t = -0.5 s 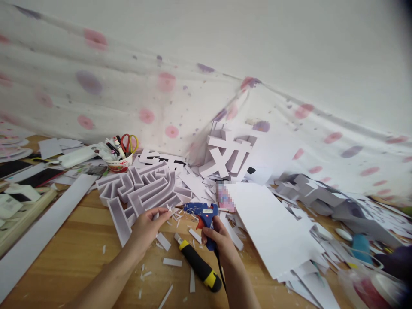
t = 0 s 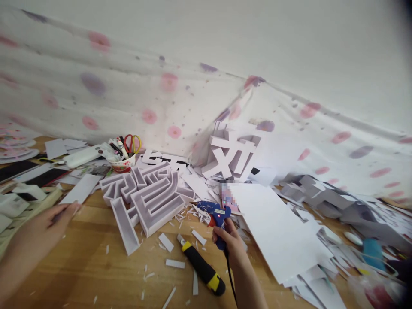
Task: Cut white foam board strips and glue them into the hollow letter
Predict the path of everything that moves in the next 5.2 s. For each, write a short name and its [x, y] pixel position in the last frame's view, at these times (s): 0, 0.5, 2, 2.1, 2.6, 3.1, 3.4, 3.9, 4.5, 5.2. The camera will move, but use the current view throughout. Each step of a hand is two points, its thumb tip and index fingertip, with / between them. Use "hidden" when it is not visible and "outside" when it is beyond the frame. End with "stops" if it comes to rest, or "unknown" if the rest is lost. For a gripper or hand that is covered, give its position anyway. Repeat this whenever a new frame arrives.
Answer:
blue hot glue gun: [216, 214] [213, 215] [190, 227] [190, 227] [191, 225] [194, 223] [197, 222] [204, 222] [201, 223] [200, 220]
short white foam board strip: hidden [100, 226] [151, 222] [151, 222] [152, 220] [155, 219] [156, 218] [156, 214] [157, 215] [158, 218]
right hand: [215, 226]/[215, 216] [211, 227]/[210, 223] [184, 234]/[186, 243] [184, 234]/[186, 243] [185, 231]/[185, 237] [189, 228]/[189, 232] [190, 226]/[193, 233] [200, 228]/[196, 238] [196, 229]/[198, 245] [195, 225]/[196, 240]

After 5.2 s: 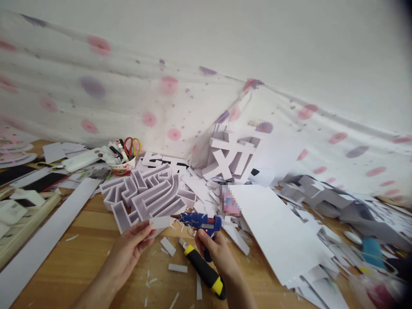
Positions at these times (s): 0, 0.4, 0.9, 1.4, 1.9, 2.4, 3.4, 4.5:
blue hot glue gun: [203, 223] [203, 224] [201, 222] [200, 220] [200, 220] [197, 224] [205, 231] [235, 245]
short white foam board strip: [160, 222] [158, 214] [158, 215] [160, 213] [161, 214] [161, 213] [159, 212] [145, 209]
left hand: [151, 230]/[151, 221] [146, 226]/[148, 220] [146, 224]/[146, 219] [148, 225]/[150, 221] [150, 225]/[152, 221] [151, 225]/[151, 222] [149, 222]/[151, 220] [139, 219]/[138, 217]
right hand: [198, 229]/[200, 243] [196, 230]/[191, 238] [194, 228]/[192, 239] [193, 224]/[192, 237] [194, 224]/[193, 237] [191, 229]/[192, 241] [199, 237]/[198, 244] [230, 249]/[230, 247]

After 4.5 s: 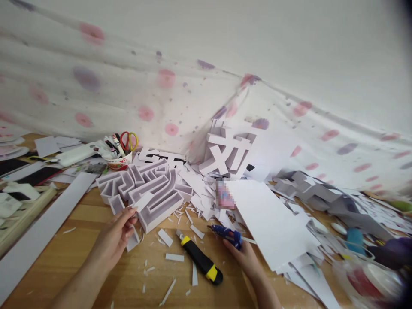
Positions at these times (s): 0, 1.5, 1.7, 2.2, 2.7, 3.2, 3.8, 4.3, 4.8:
short white foam board strip: [142, 202] [157, 221] [149, 226] [138, 230] [132, 232] [129, 240] stops
left hand: [137, 211]/[135, 209] [147, 228]/[146, 223] [144, 233]/[144, 227] [129, 227]/[131, 225] [125, 230]/[130, 226] stops
right hand: [225, 239]/[225, 238] [161, 230]/[159, 200] [153, 230]/[144, 208] [142, 231]/[137, 230] [138, 233]/[130, 236] [130, 241]/[127, 240] stops

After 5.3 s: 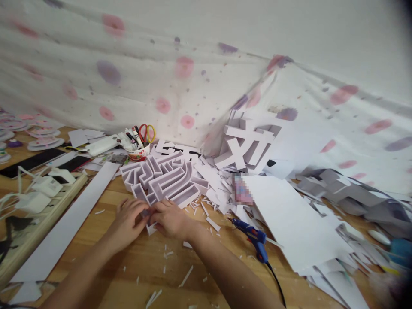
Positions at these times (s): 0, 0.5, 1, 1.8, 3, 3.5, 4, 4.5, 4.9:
black and yellow utility knife: hidden hidden hidden hidden hidden hidden [211, 242] [207, 231] [198, 225]
short white foam board strip: [151, 226] [153, 226] [153, 227] [153, 227] [153, 227] [153, 227] [185, 211] stops
left hand: [147, 214]/[149, 211] [154, 230]/[152, 228] [154, 227]/[154, 228] [155, 225]/[154, 231] [155, 226]/[155, 229] [152, 231]/[155, 229] [142, 229]/[157, 215] [147, 223]/[158, 218] [168, 226]/[173, 213]
right hand: [154, 225]/[151, 226] [158, 226]/[159, 223] [171, 231]/[170, 233] [158, 224]/[159, 224] [159, 223]/[160, 227] [159, 225]/[159, 225] [209, 243]/[209, 234] [203, 236]/[203, 225] [193, 224]/[195, 217]

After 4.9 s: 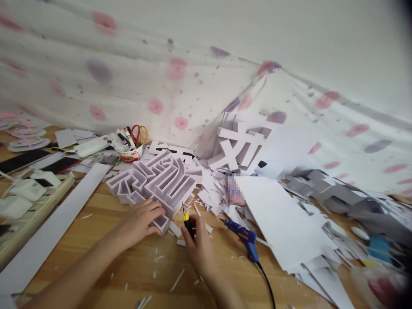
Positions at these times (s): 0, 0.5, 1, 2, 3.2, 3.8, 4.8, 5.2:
black and yellow utility knife: [190, 227] [195, 221] [190, 223] [184, 223] stops
hollow white foam board letter: [154, 186] [144, 187] [136, 191] stops
left hand: [159, 229]/[165, 216] [176, 217]/[174, 210] [174, 216]/[177, 207] stops
right hand: [185, 227]/[187, 219] [189, 219]/[190, 214] [187, 227]/[184, 216] [182, 234]/[178, 220] [182, 231]/[178, 223] [181, 237]/[177, 231] [181, 231]/[178, 224] [180, 238]/[177, 234]

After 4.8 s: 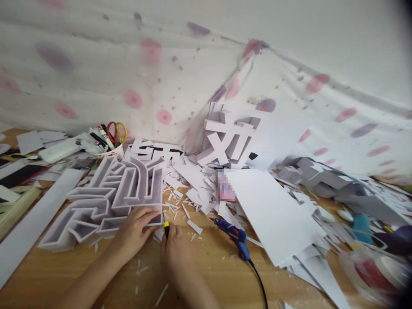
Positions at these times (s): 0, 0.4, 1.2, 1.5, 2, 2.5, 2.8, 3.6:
black and yellow utility knife: [167, 230] [167, 231] [180, 225] [205, 248] stops
hollow white foam board letter: [109, 199] [108, 200] [108, 201] [109, 201] [111, 200] [108, 199] [107, 200] [118, 200]
left hand: [156, 222]/[160, 212] [155, 223]/[159, 213] [158, 224]/[160, 212] [158, 223]/[162, 212] [157, 223]/[161, 214] [156, 225]/[165, 215] [157, 224]/[166, 216] [108, 184]/[106, 178]
right hand: [166, 239]/[163, 230] [166, 245]/[164, 240] [183, 233]/[182, 216] [169, 222]/[166, 219] [169, 217]/[167, 217] [172, 219]/[167, 222] [171, 218]/[165, 220] [172, 203]/[167, 203]

